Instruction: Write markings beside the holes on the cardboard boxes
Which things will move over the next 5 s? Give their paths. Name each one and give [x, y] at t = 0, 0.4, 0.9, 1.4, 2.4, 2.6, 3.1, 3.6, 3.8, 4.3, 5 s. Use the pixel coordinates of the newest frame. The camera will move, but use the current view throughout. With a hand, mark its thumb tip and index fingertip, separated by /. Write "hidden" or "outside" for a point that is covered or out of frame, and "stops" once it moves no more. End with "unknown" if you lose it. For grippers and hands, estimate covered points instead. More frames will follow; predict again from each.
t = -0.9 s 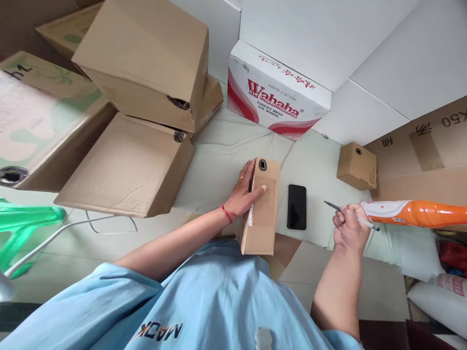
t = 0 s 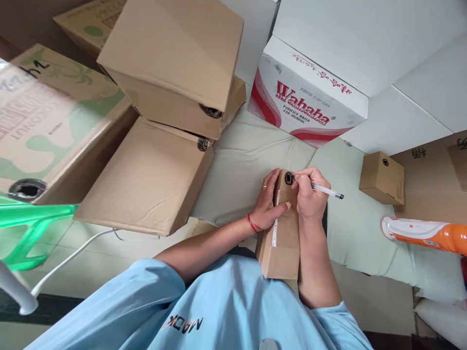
pen: [319, 188] [315, 185] [314, 187] [317, 190] [319, 190] [319, 190] [315, 186] [314, 186] [312, 186] [360, 232] [349, 216]
black smartphone: [325, 220] [325, 220] [325, 220] [325, 220] [325, 220] [325, 220] [325, 220] [325, 220] [325, 220] [325, 220] [313, 217]
right hand: [298, 176]/[294, 179] [297, 176]/[293, 178] [295, 177]/[292, 181] [296, 179]/[294, 186] [305, 179]/[301, 186] [304, 178]/[300, 184] [303, 176]/[299, 179] [299, 174]/[295, 177] [297, 174]/[294, 177] [357, 208]/[352, 205] [319, 220]/[329, 218]

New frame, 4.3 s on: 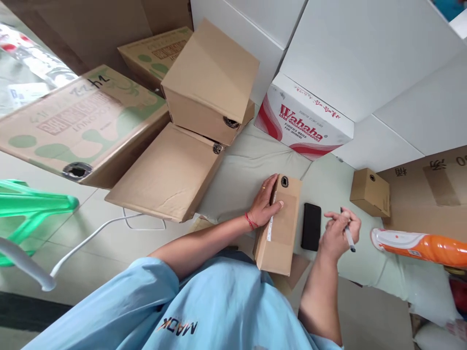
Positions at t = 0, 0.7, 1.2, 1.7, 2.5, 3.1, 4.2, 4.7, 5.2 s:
taped brown cardboard box: [279, 225] [289, 226] [288, 225] [280, 237] [283, 227] [261, 213] hidden [237, 203] [188, 168]
pen: [348, 232] [339, 220] stops
black smartphone: [311, 227] [312, 225] [311, 226] [304, 216] [319, 216] [311, 228] stops
left hand: [283, 205]/[279, 175] [283, 202]/[280, 175] [284, 203]/[280, 175] [286, 202]/[285, 180] [284, 203]/[280, 175] [244, 183]/[248, 190] unknown
right hand: [345, 211]/[342, 210] [314, 226]/[323, 225] [301, 223]/[314, 225] [282, 218]/[308, 210] [297, 211]/[321, 209] [297, 227]/[315, 226] [317, 236]/[318, 232] [320, 238]/[320, 235] [320, 239]/[317, 235]

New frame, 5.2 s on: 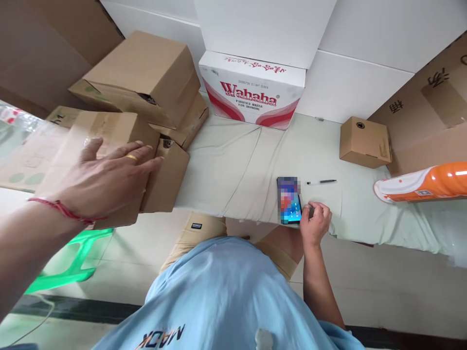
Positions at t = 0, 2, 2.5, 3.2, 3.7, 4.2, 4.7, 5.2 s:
taped brown cardboard box: [102, 160] [74, 163] stops
small brown printed cardboard box: [365, 142] [362, 143] [358, 149] [256, 166] [235, 173] [248, 180] [248, 178] [240, 185]
left hand: [153, 169]/[161, 160] [239, 166]/[239, 157] [236, 164]/[238, 157] [138, 187]/[168, 187] [196, 197]/[199, 199] [209, 184]/[222, 188] [216, 203]/[230, 191] [223, 202]/[214, 199]
right hand: [308, 206]/[307, 204] [344, 138]/[352, 129] [338, 151]/[348, 130] [268, 194]/[245, 191] [274, 204]/[267, 196] [275, 214]/[277, 203] [272, 206]/[272, 201] [261, 215]/[265, 209]

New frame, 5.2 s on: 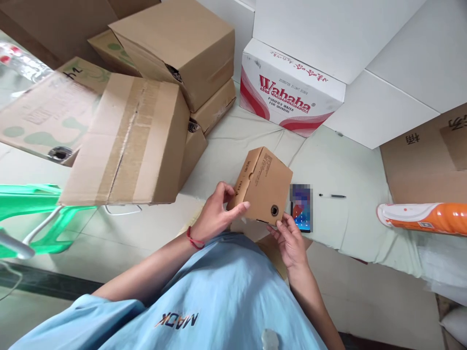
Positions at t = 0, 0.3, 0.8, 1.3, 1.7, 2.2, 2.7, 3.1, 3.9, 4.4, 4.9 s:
pen: [335, 195] [335, 195] [335, 195] [335, 195] [335, 195] [335, 195] [335, 195] [335, 195] [365, 210] [291, 197] [285, 198]
small brown printed cardboard box: [263, 187] [277, 196] [249, 187] [268, 223] [274, 211] [277, 205] [281, 196] [254, 192] [246, 183] stops
left hand: [248, 202]/[234, 196] [240, 226]/[244, 193] [234, 221]/[243, 205] [241, 208]/[239, 186] [247, 187]/[251, 172] [232, 178]/[252, 190] [251, 219]/[246, 184] [233, 200]/[242, 194] [250, 195]/[255, 192] stops
right hand: [278, 220]/[279, 214] [286, 223]/[292, 215] [296, 242]/[297, 224] [305, 225]/[290, 217] [309, 225]/[294, 221] [302, 231]/[296, 215] [296, 230]/[301, 213] [327, 207]/[324, 204] [350, 203]/[354, 205] [271, 194]/[272, 196] [269, 194]/[267, 197]

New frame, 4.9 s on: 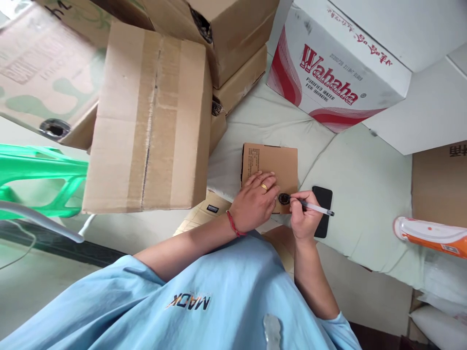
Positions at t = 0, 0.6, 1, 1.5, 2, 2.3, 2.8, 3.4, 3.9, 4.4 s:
pen: [312, 206] [311, 204] [315, 206] [317, 208] [316, 210] [313, 212] [310, 211] [362, 222] [349, 219] [347, 214]
right hand: [293, 197]/[290, 199] [295, 195]/[293, 197] [299, 196]/[298, 198] [300, 200]/[300, 202] [299, 202]/[298, 205] [296, 204]/[294, 208] [291, 203]/[290, 205] [353, 209]/[351, 202] [340, 221]/[354, 213] [305, 209]/[326, 208]

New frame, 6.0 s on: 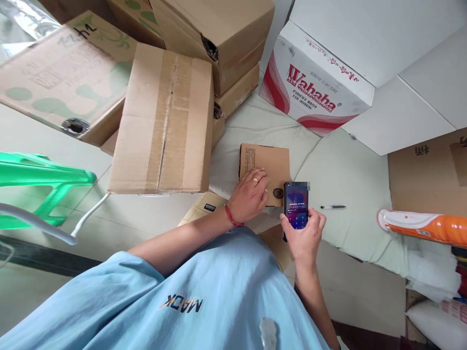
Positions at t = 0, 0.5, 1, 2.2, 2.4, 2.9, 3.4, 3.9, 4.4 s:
taped brown cardboard box: [164, 120] [164, 120] [164, 120] [164, 120] [164, 120] [164, 120] [205, 128] [269, 188] [262, 190]
small brown printed cardboard box: [265, 175] [264, 175] [260, 175] [384, 173] stops
left hand: [264, 189]/[272, 182] [266, 189]/[271, 185] [241, 193]/[236, 180] [243, 210]/[242, 212] [239, 212]/[239, 216] unknown
right hand: [283, 213]/[305, 207] [293, 207]/[309, 204] [282, 202]/[278, 193] [415, 185]/[418, 189] [379, 182]/[382, 184] [280, 190]/[277, 192] [225, 175]/[224, 158] [265, 222]/[261, 218] [275, 224]/[266, 214]

